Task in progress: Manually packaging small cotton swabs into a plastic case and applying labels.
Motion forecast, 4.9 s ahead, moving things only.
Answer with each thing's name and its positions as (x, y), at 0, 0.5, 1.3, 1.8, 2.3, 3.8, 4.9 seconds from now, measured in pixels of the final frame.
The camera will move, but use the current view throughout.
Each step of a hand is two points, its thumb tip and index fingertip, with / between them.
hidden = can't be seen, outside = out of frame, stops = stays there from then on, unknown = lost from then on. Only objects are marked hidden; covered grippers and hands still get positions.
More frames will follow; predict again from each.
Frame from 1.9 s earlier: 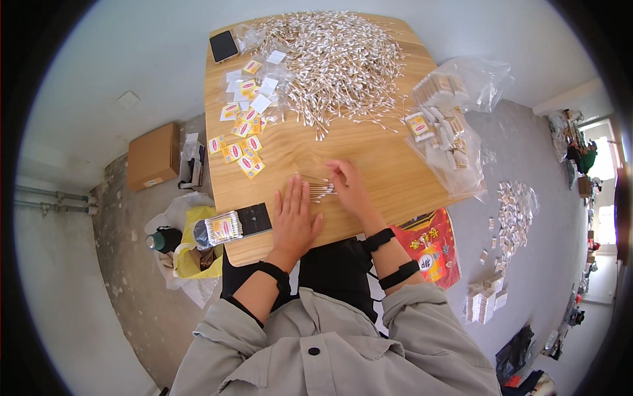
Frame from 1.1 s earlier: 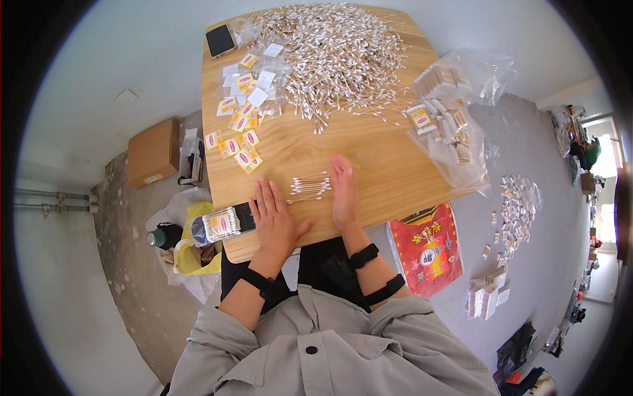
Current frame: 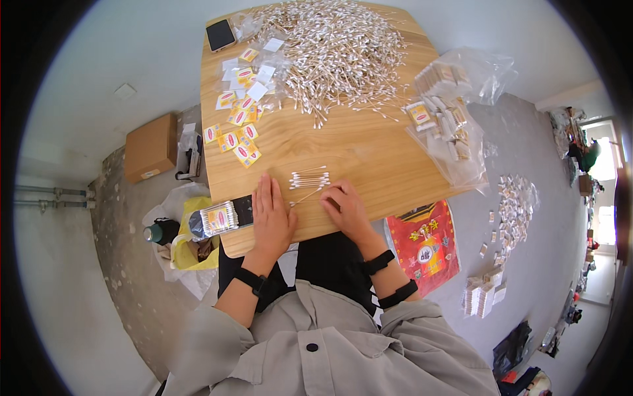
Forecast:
left hand: (290, 210)/(273, 179) (290, 206)/(274, 179) (308, 213)/(272, 178) (314, 205)/(284, 172) (319, 206)/(300, 172) unknown
right hand: (324, 202)/(326, 199) (327, 204)/(329, 202) (325, 192)/(328, 186) (337, 158)/(326, 147) (336, 163)/(324, 150) (323, 161)/(325, 155) (319, 162)/(320, 157)

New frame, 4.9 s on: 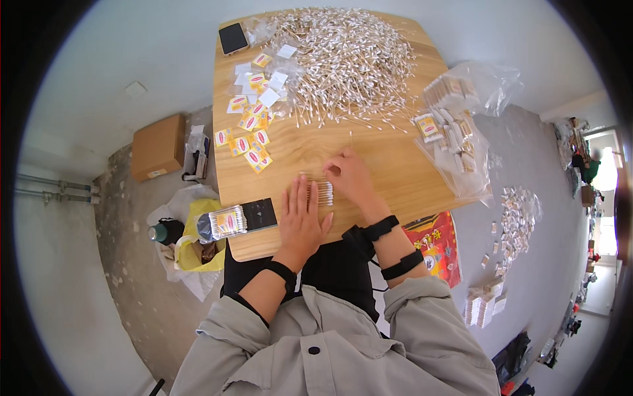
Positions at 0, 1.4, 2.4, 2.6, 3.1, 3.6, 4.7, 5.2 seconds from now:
small bunch of cotton swabs: hidden (317, 192) (274, 210) (273, 210) (281, 207) (282, 209) (272, 209) (270, 210)
right hand: (327, 170)/(328, 166) (335, 163)/(322, 153) (291, 182)/(293, 165) (282, 187)/(281, 167) (286, 187)/(289, 164) (284, 189)/(294, 161) (283, 186)/(279, 167) (283, 183)/(278, 166)

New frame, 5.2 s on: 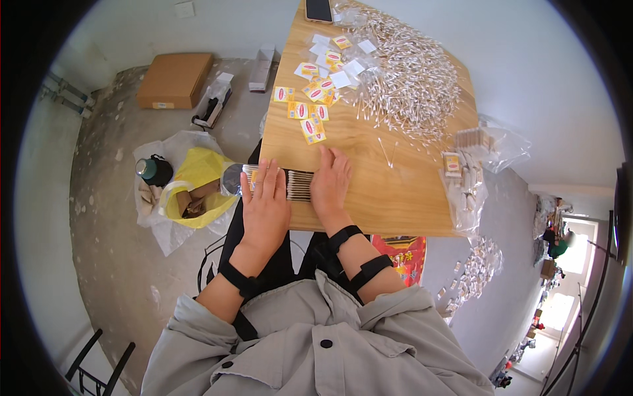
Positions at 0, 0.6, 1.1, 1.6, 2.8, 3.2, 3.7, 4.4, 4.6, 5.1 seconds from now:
small bunch of cotton swabs: (299, 185) (300, 185) (301, 186) (298, 186) (282, 184) (283, 185) (290, 185) hidden hidden hidden
left hand: (284, 202)/(279, 172) (302, 222)/(299, 186) (289, 199)/(297, 176) (238, 165)/(222, 152) (237, 162)/(240, 173) (238, 161)/(239, 174) (237, 162)/(243, 173) (241, 165)/(246, 171) stops

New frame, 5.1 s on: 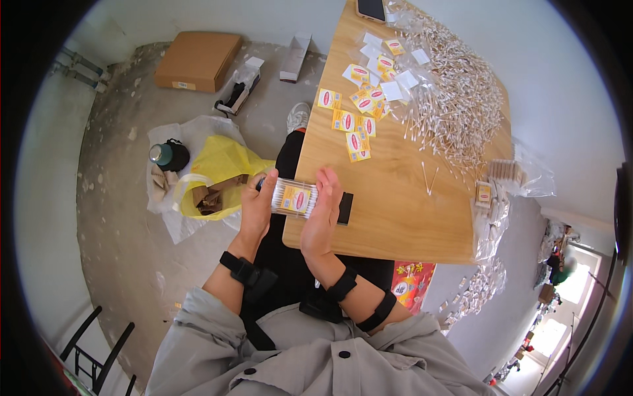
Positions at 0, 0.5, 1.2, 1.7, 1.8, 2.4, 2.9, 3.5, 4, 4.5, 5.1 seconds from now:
clear cotton swab packet with yellow label: (294, 198) (294, 199) (291, 199) (293, 201) (296, 200) (267, 192) (195, 210) (284, 270) (316, 272) (305, 259) (301, 254)
left hand: (274, 172)/(279, 183) (265, 166)/(275, 179) (257, 178)/(260, 191) (283, 185)/(274, 176) (282, 183)/(276, 176) (287, 189)/(286, 178) (202, 196)/(206, 183) (285, 246)/(292, 227) (316, 242)/(317, 228) (291, 215)/(296, 203) (290, 214)/(292, 197)
right hand: (327, 189)/(327, 168) (326, 181)/(325, 167) (320, 182)/(321, 165) (328, 180)/(314, 169) (335, 180)/(326, 166) (298, 175)/(290, 154) (220, 188)/(208, 165) (310, 260)/(312, 247) (336, 258)/(341, 248) (328, 263)/(333, 251) (316, 239)/(318, 231)

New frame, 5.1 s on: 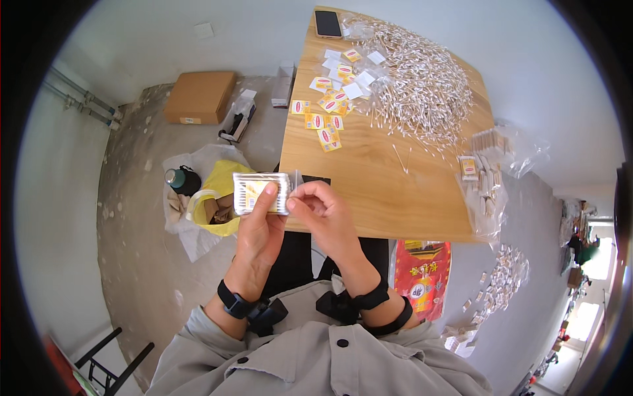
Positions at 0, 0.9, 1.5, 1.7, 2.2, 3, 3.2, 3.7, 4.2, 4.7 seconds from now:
clear cotton swab packet with yellow label: (263, 194) (340, 207) (335, 205) (336, 205) (334, 206) (327, 205) (327, 208) (324, 204) (327, 207) (331, 209)
left hand: (266, 184)/(270, 175) (327, 209)/(327, 203) (319, 205)/(320, 201) (318, 206)/(320, 202) (322, 210)/(325, 203) (331, 202)/(326, 203) (329, 201)/(325, 204) (328, 211)/(327, 199) (327, 215)/(328, 204) (321, 202)/(318, 205)
right hand: (289, 203)/(291, 198) (356, 210)/(357, 204) (352, 207)/(353, 204) (351, 207)/(352, 204) (345, 207)/(345, 203) (336, 202)/(333, 202) (336, 199)/(329, 201) (336, 195)/(327, 201) (340, 201)/(329, 199) (329, 214)/(329, 204)

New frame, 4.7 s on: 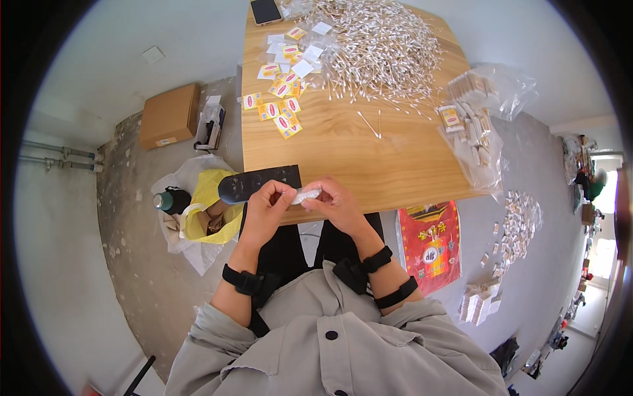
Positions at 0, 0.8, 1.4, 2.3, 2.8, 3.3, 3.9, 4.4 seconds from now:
clear cotton swab packet with yellow label: (306, 196) (301, 200) (298, 198) (298, 198) (326, 190) (328, 205) (330, 212) (334, 203)
left hand: (293, 192)/(291, 195) (303, 207)/(299, 194) (297, 206)/(295, 192) (295, 204)/(294, 193) (326, 206)/(315, 187) (339, 207)/(333, 189) (346, 214)/(341, 190) (336, 208)/(323, 189)
right hand: (305, 201)/(304, 191) (309, 187)/(304, 193) (310, 200)/(306, 193) (308, 200)/(306, 193) (336, 195)/(326, 178) (333, 203)/(312, 193) (335, 209)/(306, 195) (336, 205)/(318, 193)

